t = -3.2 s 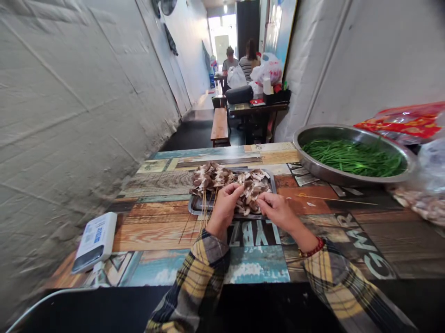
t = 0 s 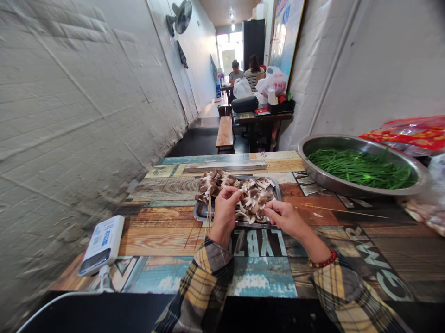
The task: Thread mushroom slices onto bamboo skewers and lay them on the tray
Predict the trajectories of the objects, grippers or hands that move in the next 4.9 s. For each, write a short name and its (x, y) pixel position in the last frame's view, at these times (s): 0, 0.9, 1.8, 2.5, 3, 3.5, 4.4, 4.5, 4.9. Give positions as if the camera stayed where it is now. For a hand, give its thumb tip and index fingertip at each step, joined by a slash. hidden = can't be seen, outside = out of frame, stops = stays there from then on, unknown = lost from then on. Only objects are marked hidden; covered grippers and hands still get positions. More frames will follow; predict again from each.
bamboo skewer with mushroom slices: (259, 200) (259, 200) (271, 192) (275, 185) (271, 191) (262, 197) stops
brown and white mushroom slice: hidden hidden hidden (258, 192) (244, 187) stops
left hand: (243, 191)/(238, 193) (245, 192)/(244, 190) (244, 190)/(246, 190) (261, 196)/(264, 194) (244, 188)/(243, 190) stops
right hand: (263, 210)/(264, 218) (263, 208)/(264, 217) (275, 196)/(275, 205) (279, 192)/(277, 201) (273, 198)/(273, 207) (267, 204)/(268, 212) stops

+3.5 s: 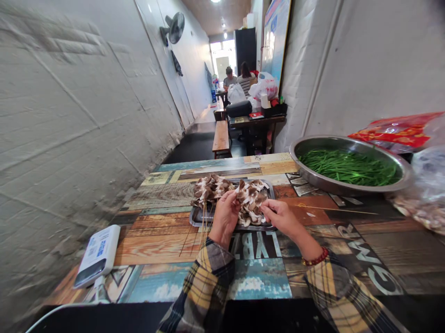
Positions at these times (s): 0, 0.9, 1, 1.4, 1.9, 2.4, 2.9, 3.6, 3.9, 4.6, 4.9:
bamboo skewer with mushroom slices: (255, 200) (255, 201) (255, 202) (255, 202) (255, 202) (253, 203) (252, 204) (253, 204) (259, 195) (268, 187) (266, 187)
left hand: (239, 193)/(236, 193) (239, 192)/(237, 192) (238, 192)/(237, 191) (240, 193)/(238, 192) (242, 196)/(241, 197) (243, 193)/(243, 193) (241, 193)/(241, 194) (245, 195)/(243, 200) (235, 191)/(237, 188) (250, 201)/(253, 201) (258, 203)/(260, 198)
right hand: (260, 207)/(262, 215) (259, 210)/(261, 218) (259, 210)/(261, 217) (260, 210)/(259, 217) (259, 209)/(260, 217) (257, 210)/(258, 218) (257, 210)/(255, 217) (257, 211)/(256, 219) (263, 204)/(261, 211) (272, 195)/(269, 201) (270, 196)/(266, 201)

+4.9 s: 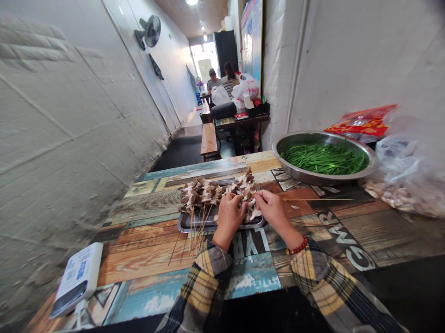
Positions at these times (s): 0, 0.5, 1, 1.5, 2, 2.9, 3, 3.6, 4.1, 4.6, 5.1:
bamboo skewer with mushroom slices: (251, 187) (252, 186) (252, 186) (243, 197) (242, 202) (241, 203) (241, 203) (239, 204) stops
brown and white mushroom slice: hidden (245, 202) (240, 195) (227, 194) (222, 194) (223, 194) (224, 194) (222, 196) stops
left hand: (245, 203)/(246, 198) (247, 203)/(249, 200) (241, 197)/(239, 199) (228, 198)/(226, 194) (221, 196)/(223, 194) (221, 196)/(222, 195) (221, 197)/(222, 195) (220, 197)/(221, 198) (221, 197)/(222, 198) (225, 199)/(224, 204) (224, 198)/(227, 199)
right hand: (255, 195)/(253, 200) (256, 194)/(254, 200) (257, 194)/(254, 199) (248, 204)/(248, 211) (245, 210)/(246, 216) (245, 211)/(245, 217) stops

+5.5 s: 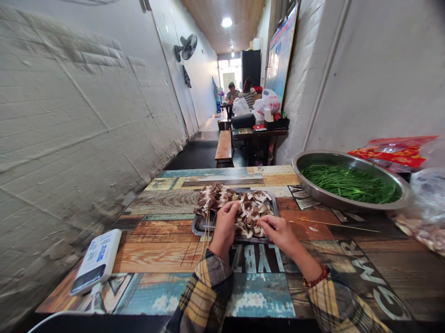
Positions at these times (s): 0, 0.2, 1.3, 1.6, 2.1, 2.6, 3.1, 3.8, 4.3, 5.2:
bamboo skewer with mushroom slices: (254, 214) (255, 213) (257, 212) (261, 207) (254, 214) (253, 213) (261, 211) (298, 224) (317, 229) (295, 236)
brown and white mushroom slice: (243, 204) (243, 204) (246, 203) (252, 206) hidden hidden hidden hidden hidden hidden
left hand: (241, 204)/(242, 203) (242, 204)/(242, 204) (244, 203)/(244, 200) (250, 206)/(248, 204) (243, 205)/(238, 202) (238, 205)/(236, 202) (244, 207)/(246, 203) (261, 230)/(263, 222) (266, 261)/(265, 255) (269, 229)/(270, 232)
right hand: (260, 222)/(257, 228) (260, 222)/(255, 226) (262, 219)/(259, 227) (265, 215)/(261, 221) (260, 223)/(257, 227) (261, 229)/(261, 233) (271, 234)/(269, 236) (307, 263)/(299, 258) (325, 270)/(313, 264) (313, 268)/(302, 267)

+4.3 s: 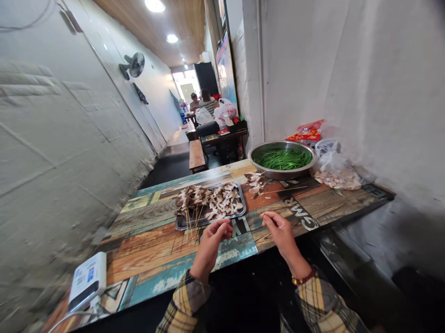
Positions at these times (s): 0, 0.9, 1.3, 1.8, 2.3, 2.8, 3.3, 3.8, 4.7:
bamboo skewer with mushroom slices: (259, 195) (249, 205) (247, 210) (239, 224) (235, 226) (235, 227) (234, 227) (234, 228) (231, 228)
brown and white mushroom slice: hidden (231, 203) (218, 198) (212, 202) (211, 206) (210, 206) (211, 207) (210, 207) (211, 210)
left hand: (228, 224)/(230, 223) (236, 209)/(237, 211) (217, 198)/(218, 200) (213, 202)/(213, 203) (212, 206)/(213, 208) (210, 209)/(210, 205) stops
right hand: (265, 217)/(261, 218) (260, 220)/(257, 223) (259, 225)/(255, 229) (256, 243)/(251, 242) (253, 246)/(248, 246) stops

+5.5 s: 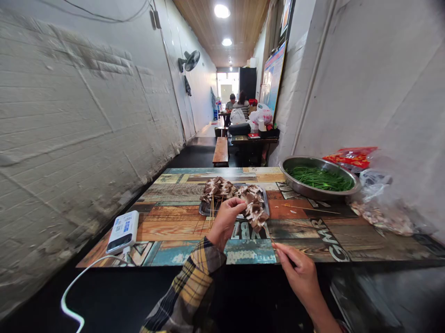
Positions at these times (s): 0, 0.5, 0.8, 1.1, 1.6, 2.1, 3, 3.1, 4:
bamboo skewer with mushroom slices: (261, 223) (261, 222) (263, 226) (261, 225) (257, 229) (246, 220) (221, 197) (220, 198) (221, 194)
left hand: (249, 205)/(245, 206) (250, 201)/(249, 202) (253, 205)/(251, 207) (252, 205)/(250, 209) (247, 210)/(245, 212) (211, 201)/(213, 199) (209, 212)/(209, 218) (211, 214)/(211, 217) (214, 212)/(214, 201)
right hand: (279, 252)/(271, 247) (277, 249)/(270, 247) (269, 238)/(263, 238) (264, 232)/(262, 241) (261, 235)/(258, 243) (248, 233)/(249, 239) (216, 197)/(219, 202) (215, 199)/(217, 205) (226, 191)/(225, 179)

